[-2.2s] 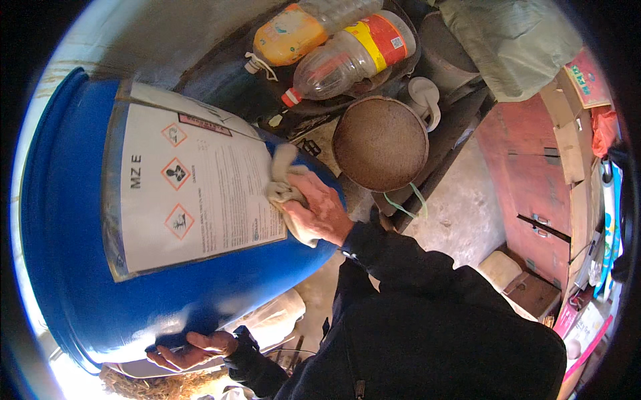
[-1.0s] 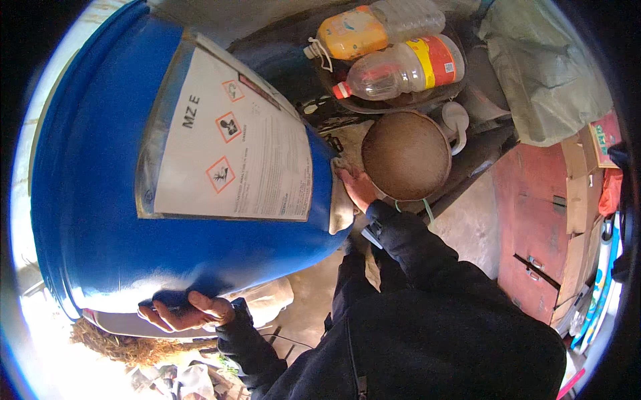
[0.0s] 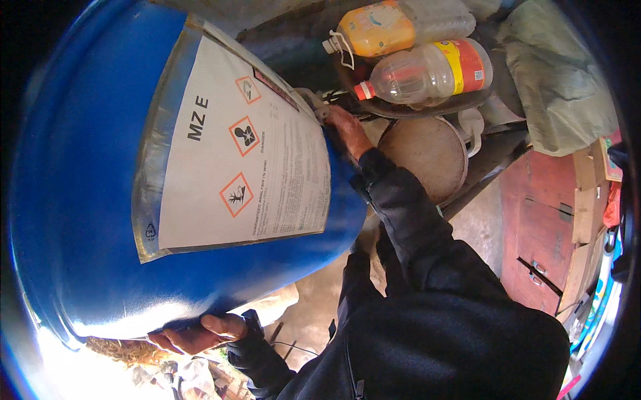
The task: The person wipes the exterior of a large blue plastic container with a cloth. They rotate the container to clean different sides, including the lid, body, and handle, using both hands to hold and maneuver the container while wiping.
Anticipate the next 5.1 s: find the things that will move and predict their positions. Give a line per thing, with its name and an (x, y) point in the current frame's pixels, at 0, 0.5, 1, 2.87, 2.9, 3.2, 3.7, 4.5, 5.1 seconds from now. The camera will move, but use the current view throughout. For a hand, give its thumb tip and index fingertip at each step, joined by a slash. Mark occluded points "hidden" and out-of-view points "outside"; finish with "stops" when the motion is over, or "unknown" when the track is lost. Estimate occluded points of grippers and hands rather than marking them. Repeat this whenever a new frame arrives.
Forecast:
beige cleaning cloth: (314, 106) (348, 151) (367, 220) (359, 245) (355, 249) (334, 270) (316, 272) (277, 278) (297, 276)
left hand: (204, 319)/(160, 328) (203, 319)/(160, 330) (203, 319)/(157, 327) (285, 298)/(289, 289) (290, 292)/(296, 285) (319, 281)/(323, 274) (313, 269)/(312, 266) (272, 280)/(264, 273) (289, 279)/(286, 270)
right hand: (331, 122)/(321, 115) (351, 160)/(348, 152) (361, 196)/(364, 191) (368, 224)/(366, 224) (366, 229)/(362, 230) (340, 255)/(332, 256) (325, 268)/(325, 266) (320, 251)/(325, 244) (315, 256)/(320, 248)

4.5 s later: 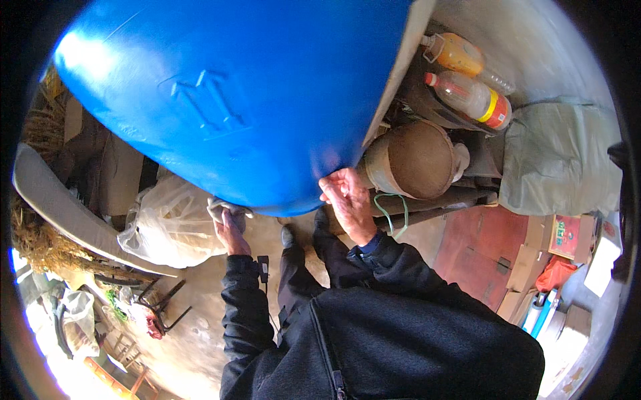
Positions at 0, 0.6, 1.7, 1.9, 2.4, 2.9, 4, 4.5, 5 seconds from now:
beige cleaning cloth: (228, 211) (251, 217) (223, 184) (213, 175) (181, 141) (257, 203) (262, 208) (312, 221) (278, 214)
left hand: (224, 209)/(214, 200) (243, 215)/(241, 207) (232, 192)/(215, 185) (221, 184)/(206, 175) (198, 156)/(178, 141) (255, 202)/(257, 198) (260, 209)/(264, 205) (303, 219)/(309, 214) (274, 214)/(277, 211)
right hand: (321, 181)/(327, 179) (315, 184)/(320, 179) (275, 82)/outside (294, 80)/outside (328, 74)/outside (335, 70)/outside (336, 68)/outside (336, 65)/outside (350, 51)/outside

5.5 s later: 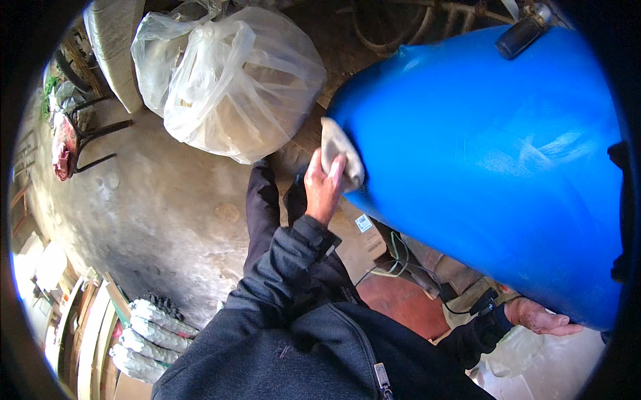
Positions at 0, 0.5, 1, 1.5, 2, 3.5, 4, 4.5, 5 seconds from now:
beige cleaning cloth: (342, 155) (347, 113) (390, 68) outside outside (456, 40) (405, 61) (498, 31) (377, 65)
left hand: (342, 158)/(338, 154) (351, 117)/(348, 111) (396, 72)/(393, 65) unknown
right hand: (568, 316)/(580, 323) (564, 318)/(580, 319) (560, 326)/(574, 328) (561, 316)/(575, 324) (556, 319)/(574, 325) unknown

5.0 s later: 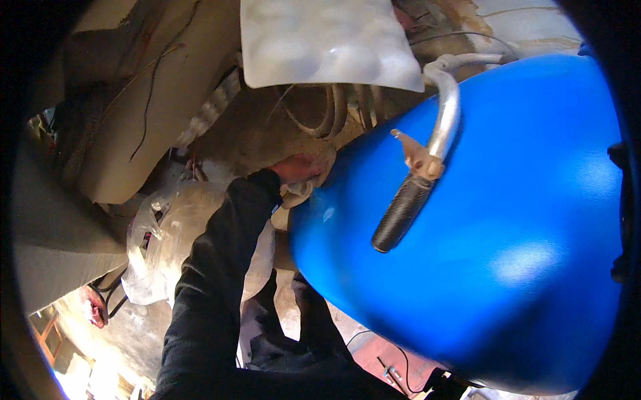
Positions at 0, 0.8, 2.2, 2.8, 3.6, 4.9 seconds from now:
beige cleaning cloth: (311, 175) (313, 164) (314, 160) (485, 43) (503, 340) (422, 377)
left hand: (322, 172)/(321, 167) (317, 168)/(319, 164) (304, 113)/(318, 92) (504, 62)/(476, 50) (482, 359)/(505, 338) (379, 370)/(398, 341)

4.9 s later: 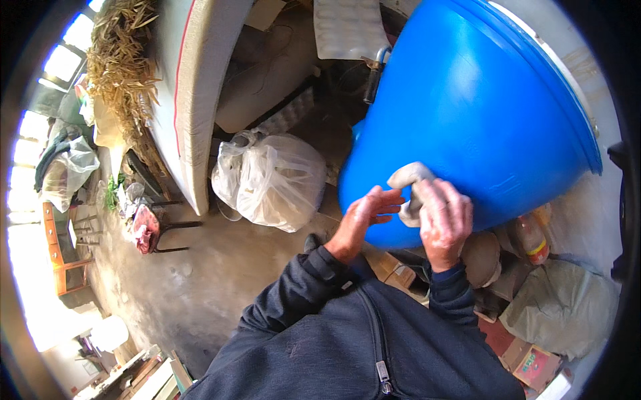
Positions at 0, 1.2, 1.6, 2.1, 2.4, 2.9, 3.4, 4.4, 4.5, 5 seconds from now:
beige cleaning cloth: (412, 190) (358, 180) (373, 157) (351, 166) (356, 131) (415, 196) (422, 187) (377, 69) (377, 71) (361, 125)
left hand: (377, 188)/(399, 193) (275, 220)/(292, 221) (269, 224)/(283, 226) (279, 233)/(292, 235) (279, 228)/(292, 230) (285, 214)/(296, 217) (387, 212)/(387, 184) (382, 57)/(379, 51) (381, 63)/(378, 56) (354, 129)/(358, 116)
right hand: (429, 201)/(423, 183) (352, 190)/(350, 186) (387, 169)/(375, 151) (353, 173)/(347, 161) (357, 151)/(355, 138) (433, 205)/(438, 190) (427, 209)/(443, 191) (487, 170)/(516, 156) (487, 171)/(516, 156) (490, 174)/(522, 160)

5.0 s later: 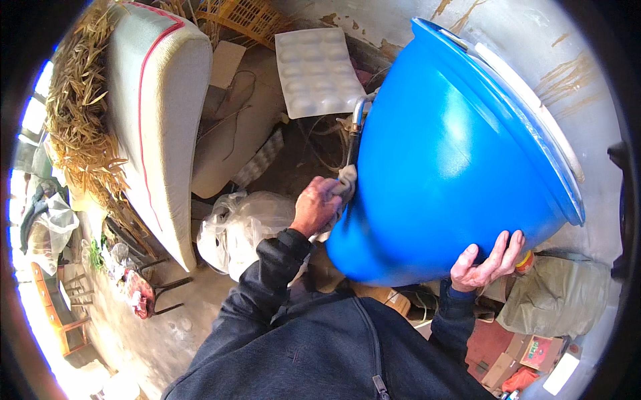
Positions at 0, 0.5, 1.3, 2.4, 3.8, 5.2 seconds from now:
beige cleaning cloth: (343, 190) (346, 186) (353, 105) (328, 115) (502, 255) (526, 207)
left hand: (337, 196)/(338, 180) (350, 179)/(353, 165) (360, 97)/(359, 95) (326, 116)/(330, 101) (448, 251)/(476, 216) (445, 249)/(458, 218)
right hand: (476, 246)/(507, 229) (476, 247)/(507, 231) (472, 255)/(500, 238) (465, 250)/(493, 231) (484, 265)/(508, 258) (494, 205)/(518, 188)

